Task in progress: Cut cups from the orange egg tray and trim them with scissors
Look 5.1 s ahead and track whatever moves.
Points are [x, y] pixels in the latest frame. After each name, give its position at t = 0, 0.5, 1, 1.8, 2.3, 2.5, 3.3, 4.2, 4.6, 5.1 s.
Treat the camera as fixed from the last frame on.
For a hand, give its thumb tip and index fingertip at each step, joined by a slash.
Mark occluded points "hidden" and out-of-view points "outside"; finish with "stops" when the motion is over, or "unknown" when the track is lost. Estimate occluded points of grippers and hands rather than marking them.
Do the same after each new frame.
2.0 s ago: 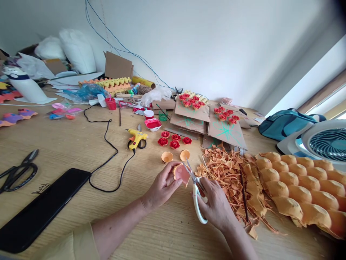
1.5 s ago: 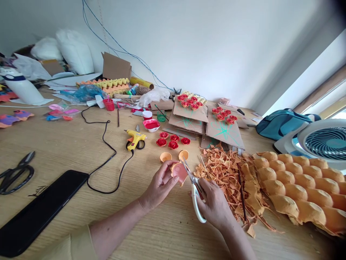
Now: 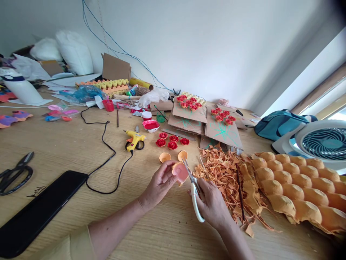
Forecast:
left hand: [178, 174]/[178, 166] [182, 180]/[180, 171] [181, 176]/[181, 169] [175, 172]/[179, 163] [178, 175]/[182, 166] [175, 173]/[179, 164] [178, 175]/[179, 169] [176, 173]/[179, 171] [173, 170]/[178, 169] [171, 169]/[176, 168]

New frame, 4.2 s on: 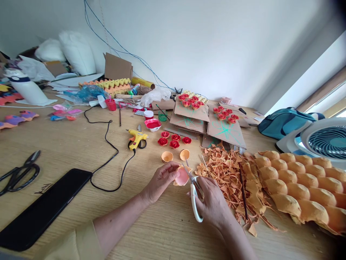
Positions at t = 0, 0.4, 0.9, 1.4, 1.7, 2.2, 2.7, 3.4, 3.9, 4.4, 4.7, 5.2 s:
orange egg tray cup: [181, 176] [179, 175] [178, 173] [180, 179] [179, 176] [181, 170] [182, 174] [182, 170] stops
left hand: [178, 172]/[181, 170] [175, 169]/[181, 167] [174, 168]/[179, 166] [177, 172]/[183, 173] [176, 169]/[181, 169] [183, 178]/[183, 164] [184, 182]/[185, 166] [178, 176]/[183, 166] [180, 175]/[183, 163] [175, 170]/[183, 162] [177, 171]/[184, 160] [178, 173]/[183, 162]

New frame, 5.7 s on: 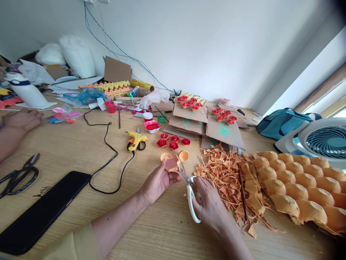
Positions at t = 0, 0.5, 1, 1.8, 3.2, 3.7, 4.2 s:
white-handled scissors: [190, 183] [192, 180] [192, 185] [204, 175] [213, 170] [218, 168] [222, 169]
orange egg tray cup: [171, 165] [173, 165] [171, 165] [179, 172] [197, 187] [211, 183] [204, 182]
left hand: [167, 161]/[178, 164] [168, 162]/[178, 164] [165, 159]/[176, 168] [173, 169]/[181, 171] [179, 188]/[179, 183] unknown
right hand: [188, 192]/[194, 195] [192, 189]/[197, 195] [197, 190]/[188, 203] [202, 182]/[193, 185] [200, 181]/[202, 176] [216, 176]/[205, 173] [208, 178]/[208, 173]

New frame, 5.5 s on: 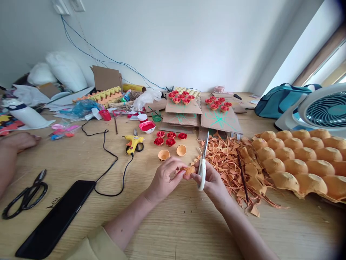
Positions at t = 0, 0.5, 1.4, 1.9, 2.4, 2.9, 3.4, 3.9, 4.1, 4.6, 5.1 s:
white-handled scissors: [203, 160] [205, 159] [202, 161] [200, 162] [202, 160] [206, 158] [204, 163] [199, 175] [197, 177] stops
orange egg tray cup: [188, 172] [190, 172] [191, 173] [189, 174] [189, 172] [191, 169] [183, 166] [181, 162] [181, 162] [185, 164] [185, 164]
left hand: [184, 170]/[188, 168] [185, 169]/[187, 171] [186, 170]/[186, 173] [184, 168]/[185, 171] [183, 169]/[186, 170] [185, 167]/[189, 165] [183, 165]/[187, 164] [177, 159]/[183, 160] [178, 160]/[183, 159] [183, 165]/[186, 162] [182, 165]/[186, 161]
right hand: [191, 175]/[195, 167] [193, 172]/[196, 167] [190, 174]/[195, 171] [189, 175]/[194, 171] [191, 172]/[195, 169] [193, 169]/[197, 166] [198, 172]/[203, 175] [201, 185]/[205, 185] [200, 187]/[203, 187] [196, 188]/[202, 185] [198, 189]/[204, 189]

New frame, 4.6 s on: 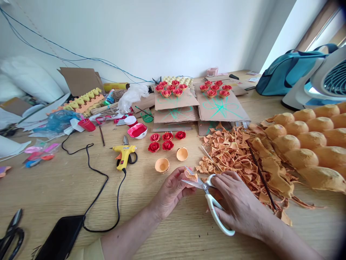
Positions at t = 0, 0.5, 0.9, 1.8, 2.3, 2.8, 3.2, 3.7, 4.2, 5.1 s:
white-handled scissors: [207, 188] [208, 190] [208, 190] [208, 188] [209, 188] [208, 185] [208, 186] [208, 187] [208, 186] [211, 196]
orange egg tray cup: [190, 176] [190, 177] [189, 176] [192, 178] [191, 177] [187, 174] [186, 174] [185, 173] [182, 171] [182, 171]
left hand: [188, 181]/[190, 171] [187, 181]/[190, 171] [186, 178]/[189, 166] [190, 181]/[192, 171] [187, 182]/[188, 169] [187, 181]/[184, 168] [186, 182]/[184, 166] [186, 181]/[183, 166] [185, 180]/[181, 167] [180, 177]/[181, 163]
right hand: [209, 204]/[215, 199] [211, 204]/[220, 204] [209, 202]/[221, 206] [209, 202]/[219, 203] [211, 201]/[221, 206] [211, 196]/[217, 196] [212, 197]/[217, 196] [212, 199]/[217, 198] [210, 198]/[219, 199] [212, 206]/[215, 214]

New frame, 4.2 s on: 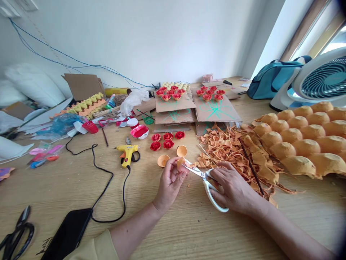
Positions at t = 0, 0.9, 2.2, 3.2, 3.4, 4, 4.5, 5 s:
orange egg tray cup: [182, 164] [182, 164] [187, 168] stops
left hand: [185, 171]/[181, 161] [181, 169]/[181, 158] [188, 175]/[184, 161] [185, 172]/[188, 162] [187, 174]/[190, 163] [184, 172]/[187, 159] [184, 172]/[184, 157] [184, 171]/[190, 163]
right hand: [207, 187]/[215, 188] [208, 190]/[212, 199] [208, 189]/[216, 192] [206, 189]/[214, 190] [206, 190]/[213, 190] [205, 192]/[216, 194] [205, 193]/[216, 197] [205, 190]/[213, 191]

